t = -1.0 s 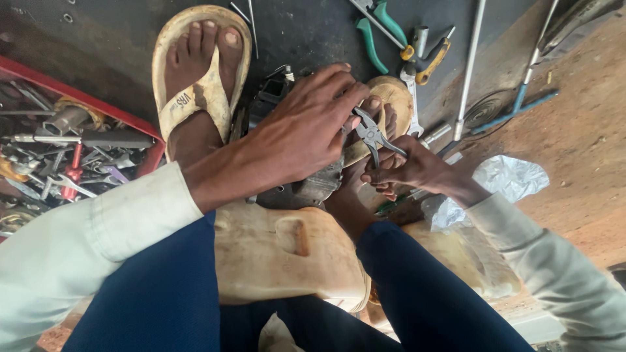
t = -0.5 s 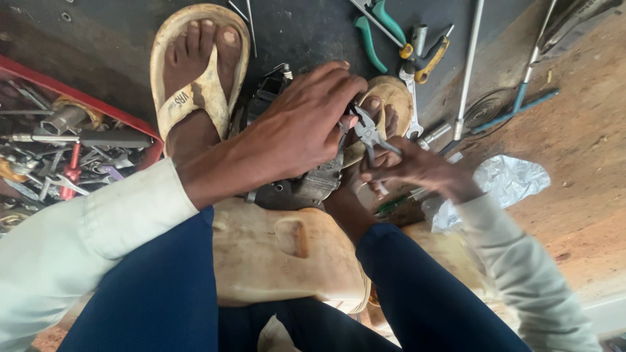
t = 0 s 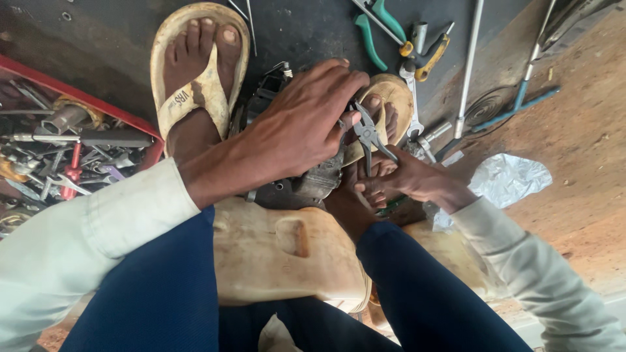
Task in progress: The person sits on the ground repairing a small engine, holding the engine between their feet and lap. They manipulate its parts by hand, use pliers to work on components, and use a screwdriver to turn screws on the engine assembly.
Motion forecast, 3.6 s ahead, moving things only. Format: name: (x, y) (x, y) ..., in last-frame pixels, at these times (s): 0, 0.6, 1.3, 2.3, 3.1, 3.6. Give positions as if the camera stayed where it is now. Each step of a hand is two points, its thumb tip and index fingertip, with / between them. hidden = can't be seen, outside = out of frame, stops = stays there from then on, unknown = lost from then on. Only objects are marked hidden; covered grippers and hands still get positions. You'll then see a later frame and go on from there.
grey metal combination pliers: (368, 132) (362, 133) (363, 131) (323, 123) (438, 39) (446, 27)
left hand: (356, 118)/(363, 81) (354, 117)/(364, 73) (355, 118)/(361, 80) (330, 109)/(338, 93) (347, 141)/(388, 112) (331, 115)/(369, 100)
right hand: (366, 187)/(361, 157) (348, 182)/(347, 166) (369, 194)/(362, 158) (332, 151)/(308, 142) (421, 78)/(450, 26) (419, 79)/(474, 9)

